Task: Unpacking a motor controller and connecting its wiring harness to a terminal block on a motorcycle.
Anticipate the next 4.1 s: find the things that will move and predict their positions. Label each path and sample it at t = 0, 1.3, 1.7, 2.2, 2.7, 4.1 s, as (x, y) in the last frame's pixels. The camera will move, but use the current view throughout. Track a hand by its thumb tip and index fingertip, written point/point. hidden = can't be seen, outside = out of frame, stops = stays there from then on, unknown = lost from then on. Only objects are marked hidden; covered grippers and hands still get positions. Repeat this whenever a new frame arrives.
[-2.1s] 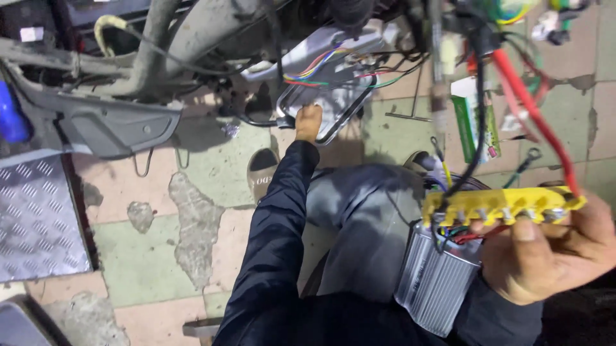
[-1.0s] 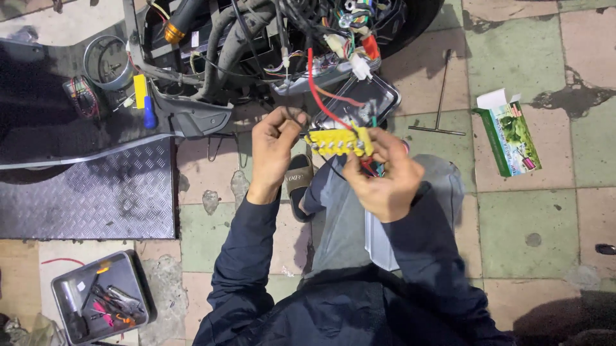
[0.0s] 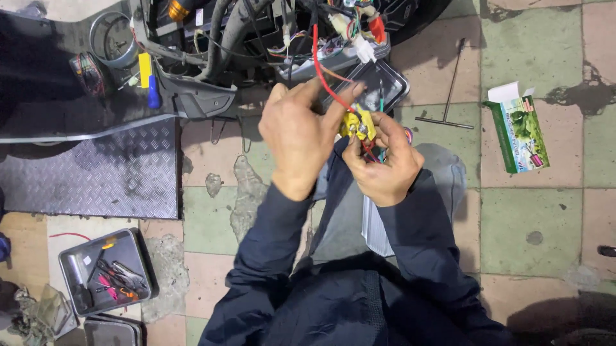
yellow terminal block: (356, 123) (352, 111) (350, 112) (351, 112) (345, 117) (354, 112)
left hand: (356, 89)/(330, 83) (353, 103)/(337, 90) (347, 105)/(334, 90) (345, 95)/(342, 76) (294, 130)/(284, 142) (355, 127)/(368, 113)
right hand: (355, 139)/(380, 113) (365, 122)/(380, 94) (362, 126)/(374, 98) (361, 122)/(370, 98) (361, 119)/(365, 101) (361, 121)/(368, 105)

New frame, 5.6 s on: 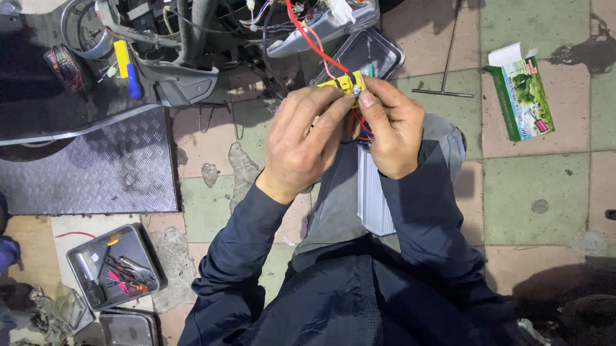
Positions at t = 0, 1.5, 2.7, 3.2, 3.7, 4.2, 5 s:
left hand: (345, 105)/(355, 96) (343, 102)/(345, 92) (347, 103)/(338, 90) (341, 109)/(343, 96) (342, 102)/(343, 92) (344, 102)/(338, 92) (341, 100)/(335, 93)

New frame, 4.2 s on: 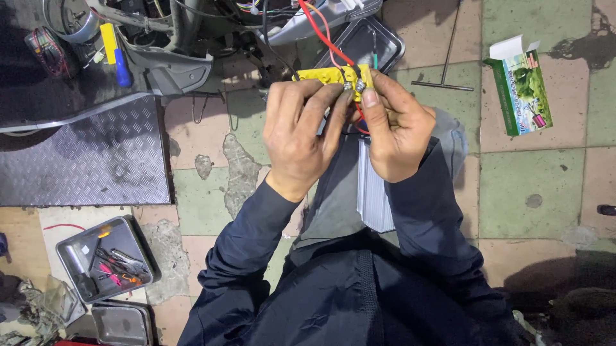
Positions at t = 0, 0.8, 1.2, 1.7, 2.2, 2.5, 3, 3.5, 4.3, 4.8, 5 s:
yellow terminal block: (334, 81) (333, 77) (331, 75) (324, 79) (325, 78) (331, 79) (333, 80) (330, 77) (326, 90) (315, 79) (321, 70)
small metal nut: (347, 86) (345, 84) hidden hidden hidden hidden hidden hidden (346, 71) stops
left hand: (349, 94)/(344, 83) (346, 91)/(340, 84) (341, 93)/(345, 86) (346, 98)/(342, 85) (346, 103)/(352, 90) (344, 101)/(349, 88) (345, 105)/(350, 88) (359, 93)/(359, 79) (266, 94)/(256, 79) outside outside
right hand: (365, 93)/(363, 75) (366, 94)/(365, 74) (364, 94)/(365, 74) (362, 99)/(364, 77) (361, 105)/(359, 80) (361, 106)/(366, 77) (362, 105)/(366, 78) (376, 99)/(382, 69) (394, 94)/(393, 64) (399, 83)/(403, 52) (407, 106)/(420, 67)

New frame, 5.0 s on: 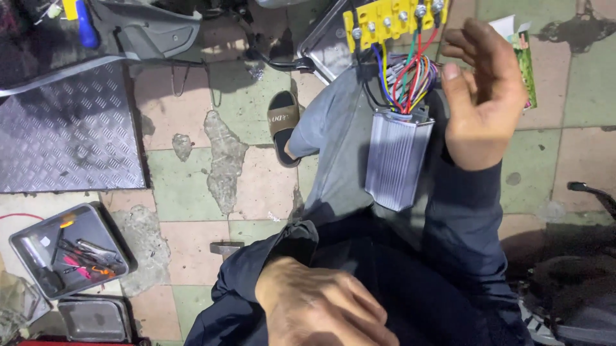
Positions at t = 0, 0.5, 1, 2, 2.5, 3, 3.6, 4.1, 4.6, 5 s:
yellow terminal block: (397, 19) (397, 19) (397, 19) (397, 19) (397, 19) (397, 19) (397, 19) outside outside outside
silver motor controller with wiring harness: (398, 160) (401, 160) (417, 152) (460, 125) (410, 144) (407, 148) (418, 120) stops
left hand: (323, 344)/(371, 340) (373, 147)/(358, 117) (363, 142)/(359, 106) (378, 120)/(374, 120) (373, 90)/(335, 47) (401, 93)/(383, 53) (338, 58)/(336, 50) (326, 60)/(318, 50) (366, 67)/(363, 52) (366, 60)/(354, 40)
right hand: (449, 72)/(474, 25) (387, 153)/(426, 127) (417, 140)/(449, 105) (468, 146)/(477, 99) (404, 132)/(411, 88) (380, 125)/(390, 84) (435, 31)/outside (414, 17)/outside (385, 30)/outside (395, 25)/outside

